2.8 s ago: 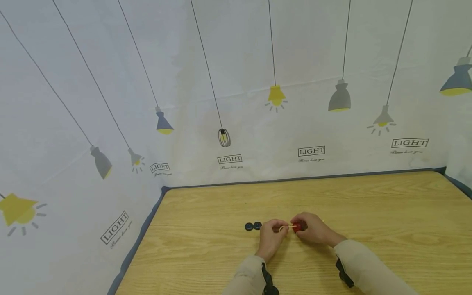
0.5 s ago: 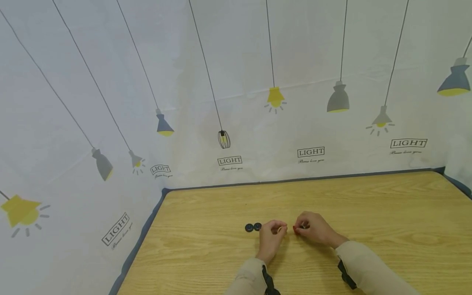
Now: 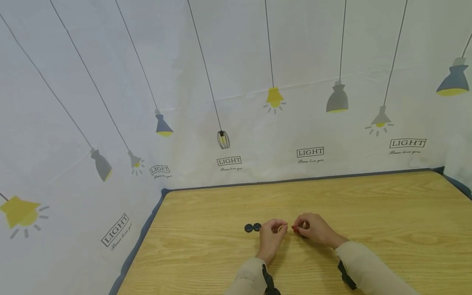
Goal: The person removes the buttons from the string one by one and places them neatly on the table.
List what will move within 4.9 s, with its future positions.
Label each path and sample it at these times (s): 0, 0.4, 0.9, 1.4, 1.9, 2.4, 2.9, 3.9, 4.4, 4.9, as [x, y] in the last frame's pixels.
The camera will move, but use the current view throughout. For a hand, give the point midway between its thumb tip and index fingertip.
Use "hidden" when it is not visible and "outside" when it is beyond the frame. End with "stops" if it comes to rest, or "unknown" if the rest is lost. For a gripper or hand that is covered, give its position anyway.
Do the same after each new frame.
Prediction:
yellow string: [288, 228] [290, 226] [289, 223] [289, 225] [289, 225] [290, 229] [293, 228] [286, 222] [281, 221] [276, 224]
red button: [296, 229] [295, 227] [294, 227] [295, 223] [294, 222] [294, 225] [294, 225] [273, 220] [261, 220] [249, 223]
black button: [305, 225] [305, 224] [305, 229] [305, 234] stops
left hand: [285, 220] [287, 218] [287, 216] [285, 217] [285, 220] [288, 221] [294, 222] [274, 216] [262, 215] [252, 219]

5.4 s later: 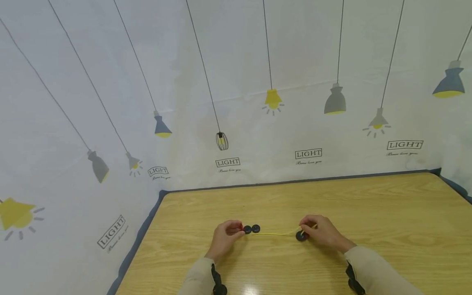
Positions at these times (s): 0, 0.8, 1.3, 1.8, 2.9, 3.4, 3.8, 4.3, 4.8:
yellow string: [273, 234] [273, 234] [273, 234] [272, 234] [288, 235] [294, 227] [294, 228] [292, 227] [292, 239]
left hand: [243, 223] [239, 226] [240, 226] [240, 226] [281, 222] [291, 225] [291, 224] [288, 225] [293, 224]

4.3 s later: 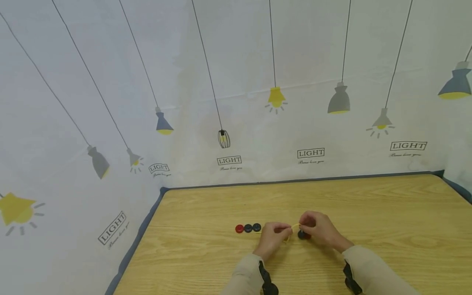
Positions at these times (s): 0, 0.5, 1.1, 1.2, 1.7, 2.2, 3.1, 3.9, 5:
yellow string: [293, 227] [293, 238] [288, 236] [288, 236] [288, 236] stops

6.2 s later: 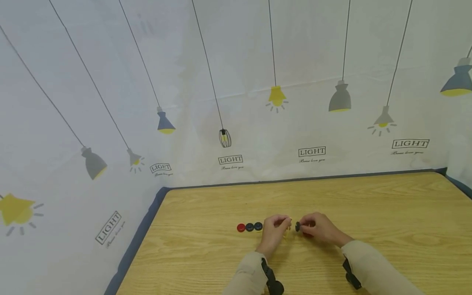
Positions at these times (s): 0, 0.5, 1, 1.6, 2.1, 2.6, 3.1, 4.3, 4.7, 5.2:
yellow string: [290, 229] [288, 233] [291, 236] [296, 242] [297, 242] [296, 226] [292, 224] [279, 226] [280, 227] [279, 231]
black button: [298, 226] [298, 223] [297, 223] [298, 223] [298, 225] [291, 225] [277, 222] [244, 226] [240, 229] [233, 228]
red button: [306, 234] [305, 231] [304, 231] [305, 232] [302, 233] [306, 234] [311, 235] [315, 234] stops
left hand: [288, 215] [288, 219] [289, 221] [295, 219] [296, 220] [290, 218] [278, 217] [247, 221] [244, 224] [237, 223]
right hand: [296, 223] [297, 221] [295, 219] [295, 219] [295, 219] [298, 220] [303, 222] [308, 222] stops

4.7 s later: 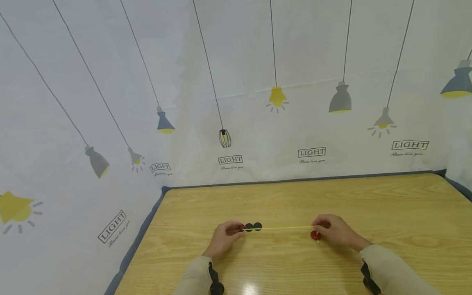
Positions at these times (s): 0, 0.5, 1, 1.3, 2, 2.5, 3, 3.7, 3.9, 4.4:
yellow string: [280, 228] [279, 232] [278, 233] [278, 233] [278, 232] [281, 233] [286, 233] [299, 228] stops
left hand: [243, 224] [236, 223] [233, 224] [233, 224] [237, 220] [255, 218] [278, 220] [297, 219] [299, 221] [302, 225]

